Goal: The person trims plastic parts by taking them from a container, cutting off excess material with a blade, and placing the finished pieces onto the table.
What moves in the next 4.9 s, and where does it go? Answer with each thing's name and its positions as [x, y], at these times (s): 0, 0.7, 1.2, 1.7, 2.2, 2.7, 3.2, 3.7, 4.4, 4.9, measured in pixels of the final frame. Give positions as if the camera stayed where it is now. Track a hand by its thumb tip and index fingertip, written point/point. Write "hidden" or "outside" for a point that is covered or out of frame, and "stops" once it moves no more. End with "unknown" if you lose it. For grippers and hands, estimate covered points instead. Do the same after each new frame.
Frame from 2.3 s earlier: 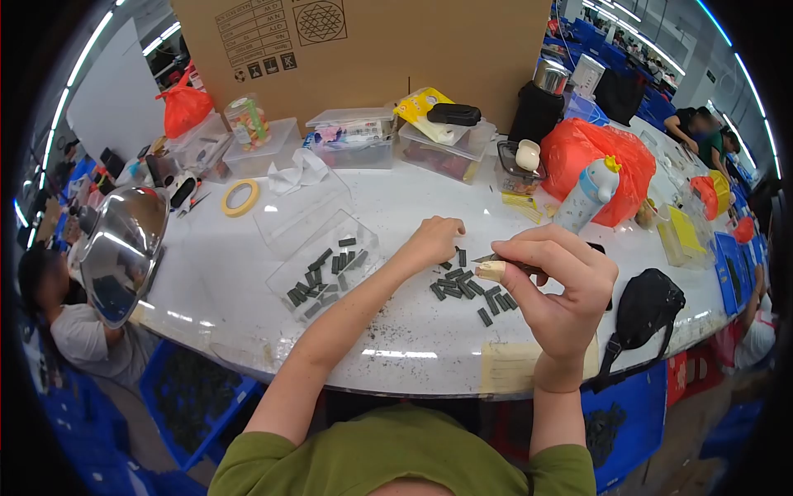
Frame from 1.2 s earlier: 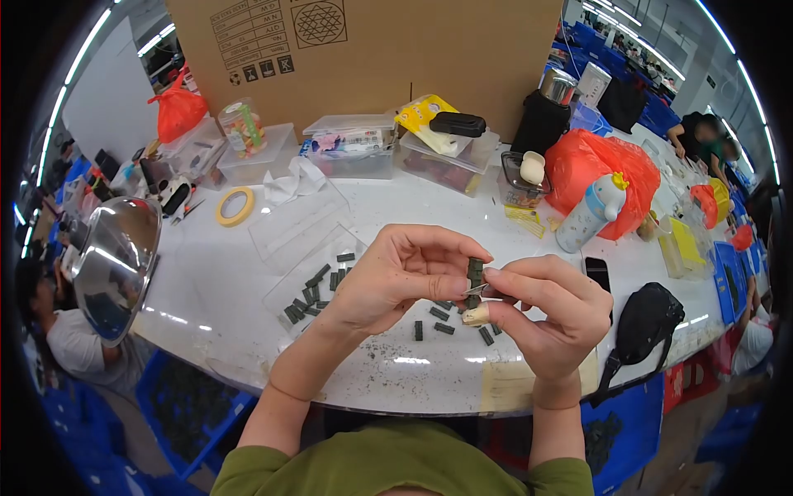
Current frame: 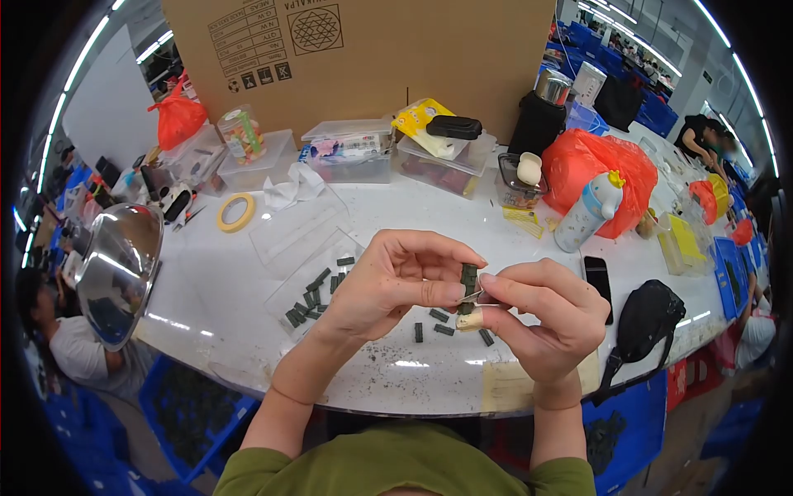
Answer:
craft knife: [496, 299] [495, 304] [495, 305] [495, 305] [494, 305] [515, 291] [515, 299] [501, 297] [495, 301] [501, 297]

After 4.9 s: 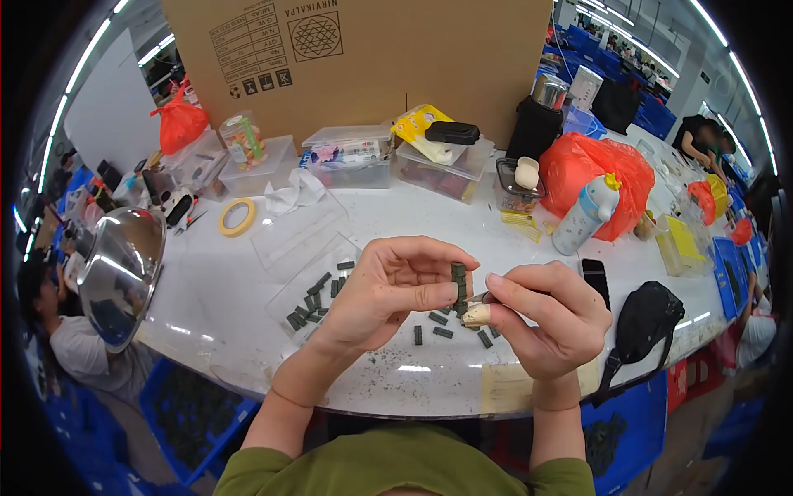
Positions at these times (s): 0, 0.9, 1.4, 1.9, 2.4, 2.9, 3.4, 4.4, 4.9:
craft knife: [496, 297] [506, 289] [502, 296] [510, 291] [510, 298] [490, 328] [490, 364] [501, 374] [501, 374]
dark green plastic part: [459, 286] [457, 281] [458, 286] [459, 288] [462, 295] [354, 242] hidden hidden hidden

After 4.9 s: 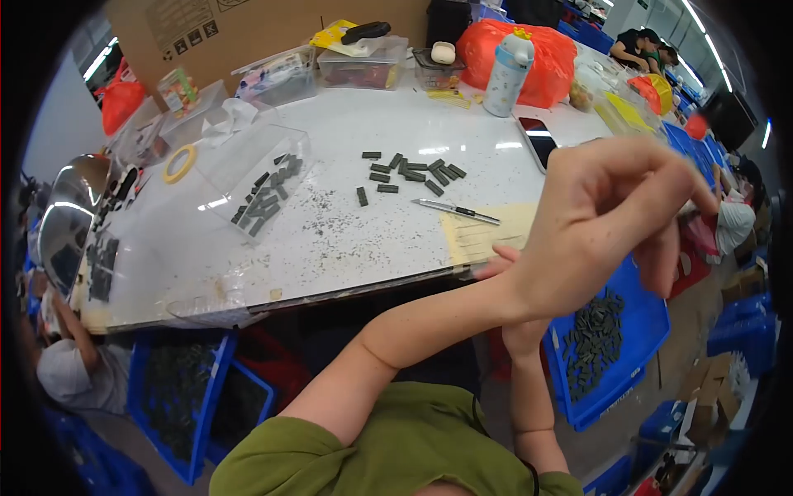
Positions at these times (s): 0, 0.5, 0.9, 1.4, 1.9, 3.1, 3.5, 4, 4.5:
craft knife: [456, 211] [447, 207] [427, 172] [377, 139] [372, 153] [378, 146] [369, 155] [371, 165] [369, 165]
dark green plastic part: [362, 196] [361, 183] [361, 171] [339, 146] [342, 159] [333, 160] [337, 163] stops
left hand: [688, 170]/[700, 203] [360, 191]/[358, 186] [363, 172]/[369, 164] [333, 152]/[335, 130] [339, 164]/[336, 140] [327, 164]/[323, 149] [330, 168]/[331, 146] [334, 175]/[336, 150] [333, 176]/[335, 151]
right hand: [512, 274]/[500, 260] [456, 207]/[442, 197] [430, 180]/[417, 173] [356, 152]/[348, 137] [356, 170]/[352, 146] [357, 164]/[353, 150] [352, 170]/[346, 158] [350, 181]/[350, 167] [349, 180]/[349, 167]

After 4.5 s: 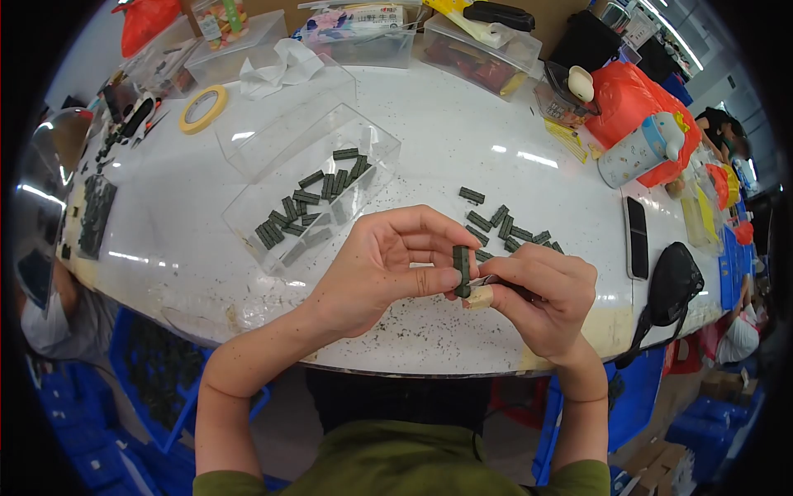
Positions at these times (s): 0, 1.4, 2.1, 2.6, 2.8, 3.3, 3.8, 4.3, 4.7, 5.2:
craft knife: [508, 284] hidden [498, 284] [524, 270] [532, 263] [511, 281] [505, 282] [495, 279] [498, 289] [513, 274]
left hand: [457, 293]/[469, 246] [456, 292]/[457, 248] [454, 295]/[456, 249] [453, 282]/[449, 240] [452, 284]/[448, 239] [462, 268]/[463, 227] [455, 271]/[467, 236] [452, 281]/[465, 243] [453, 283]/[465, 246] [450, 275]/[453, 236]

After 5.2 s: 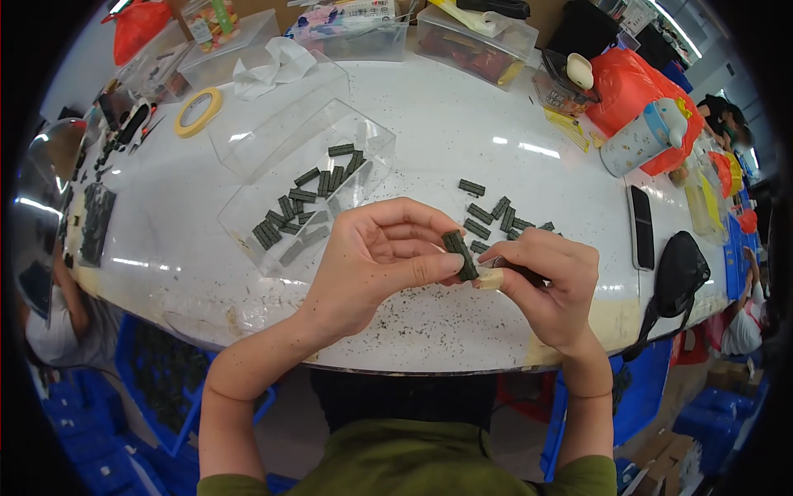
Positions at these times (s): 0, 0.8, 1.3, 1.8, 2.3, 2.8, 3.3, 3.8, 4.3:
craft knife: [515, 268] [517, 250] [498, 261] [512, 247] [507, 265] [502, 288] [500, 278] [498, 275] [500, 285]
dark green plastic part: [460, 255] [356, 169] hidden hidden hidden hidden hidden hidden hidden
dark green plastic part: [481, 248] [479, 248] [449, 269] [440, 271] [453, 248] [462, 266] stops
left hand: [449, 272]/[450, 230] [370, 201]/[379, 164] [318, 171]/[326, 148] [427, 270]/[434, 261] [444, 266]/[455, 251] [449, 282]/[463, 245] [459, 281]/[472, 243] stops
right hand: [484, 278]/[486, 263] [492, 264]/[492, 252] [483, 267]/[484, 257] [485, 254]/[485, 245] [475, 279]/[475, 266] [469, 308]/[471, 289] [479, 293]/[482, 270] [478, 286]/[482, 266] [487, 285]/[485, 275]

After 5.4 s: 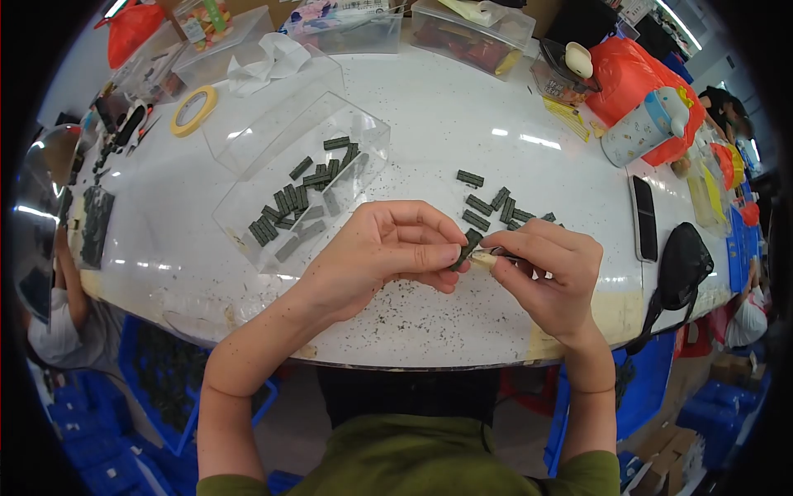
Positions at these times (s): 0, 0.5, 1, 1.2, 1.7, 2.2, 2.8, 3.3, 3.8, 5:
dark green plastic part: [465, 249] [454, 250] [458, 255] [458, 255] [456, 251] [371, 172] hidden hidden hidden hidden
dark green plastic part: [476, 219] [476, 219] [476, 219] [476, 219] [476, 219] [476, 219] [452, 256] [447, 230] [459, 249] hidden
left hand: [451, 263]/[462, 231] [445, 259]/[452, 220] [450, 265]/[456, 223] [449, 265]/[459, 222] [450, 265]/[454, 222] [369, 184]/[378, 144] [389, 210]/[417, 191] [444, 241]/[458, 209] [452, 257]/[463, 221] unknown
right hand: [497, 261]/[492, 248] [481, 273]/[477, 258] [474, 277]/[476, 258] [475, 276]/[477, 260] [481, 277]/[478, 265] [491, 249]/[496, 239] [489, 258]/[489, 245] [493, 255]/[491, 239] [476, 277]/[478, 254] unknown

